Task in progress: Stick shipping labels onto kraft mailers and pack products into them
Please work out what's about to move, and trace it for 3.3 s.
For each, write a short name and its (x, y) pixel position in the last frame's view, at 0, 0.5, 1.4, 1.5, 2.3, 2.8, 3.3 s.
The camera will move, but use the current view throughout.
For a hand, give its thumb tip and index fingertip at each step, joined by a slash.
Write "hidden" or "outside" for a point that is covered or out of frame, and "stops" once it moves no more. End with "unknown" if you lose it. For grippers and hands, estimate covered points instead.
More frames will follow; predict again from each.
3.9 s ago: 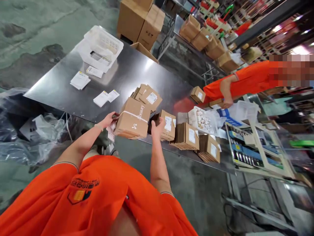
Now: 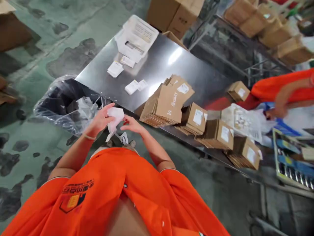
pink label backing strip: (115, 120) (149, 131) (156, 135) (157, 133) (161, 123) (154, 128) (154, 131)
kraft mailer: (170, 104) (170, 104) (170, 104) (170, 103) (187, 95) (201, 89) (201, 89)
left hand: (116, 118)/(114, 104) (152, 130)/(145, 120) (157, 132)/(150, 134) unknown
right hand: (118, 125)/(119, 119) (147, 122)/(149, 122) (169, 95)/(174, 86) (160, 99)/(164, 90) unknown

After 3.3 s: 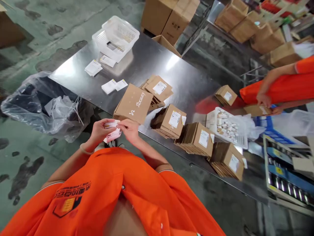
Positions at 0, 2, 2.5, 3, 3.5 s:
pink label backing strip: (112, 130) (117, 126) (116, 134) (122, 125) (116, 133)
left hand: (117, 128)/(114, 123) (117, 125)/(113, 114) (117, 129)/(114, 121) (124, 130)/(121, 127) (115, 127)/(113, 135)
right hand: (115, 126)/(115, 128) (128, 121)/(131, 116) (113, 123)/(117, 122) (132, 115)/(132, 117) (140, 97)/(145, 89)

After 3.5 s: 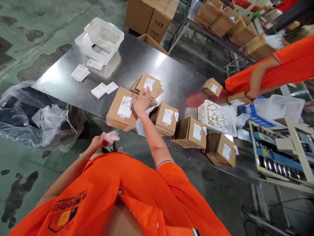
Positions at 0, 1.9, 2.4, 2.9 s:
pink label backing strip: (111, 138) hidden (0, 125) (10, 158)
kraft mailer: (124, 107) (147, 85) stops

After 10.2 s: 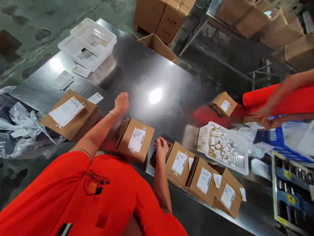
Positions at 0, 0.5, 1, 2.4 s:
white shipping label with yellow mark: (95, 98) (110, 105) (117, 105) (137, 139)
left hand: (134, 104)/(132, 109) (124, 104)/(121, 103) (121, 107)/(119, 105) (138, 137)/(138, 131)
right hand: (158, 137)/(156, 137) (162, 144)/(162, 144) (161, 140)/(161, 140) (147, 128)/(147, 131)

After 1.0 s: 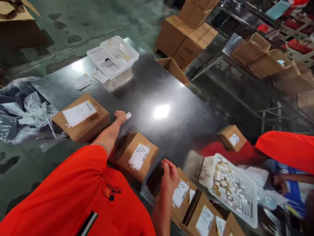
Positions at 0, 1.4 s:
white shipping label with yellow mark: (127, 116) (146, 160)
left hand: (130, 118)/(128, 116) (145, 155)/(144, 149)
right hand: (166, 163)/(164, 162) (155, 148)/(154, 151)

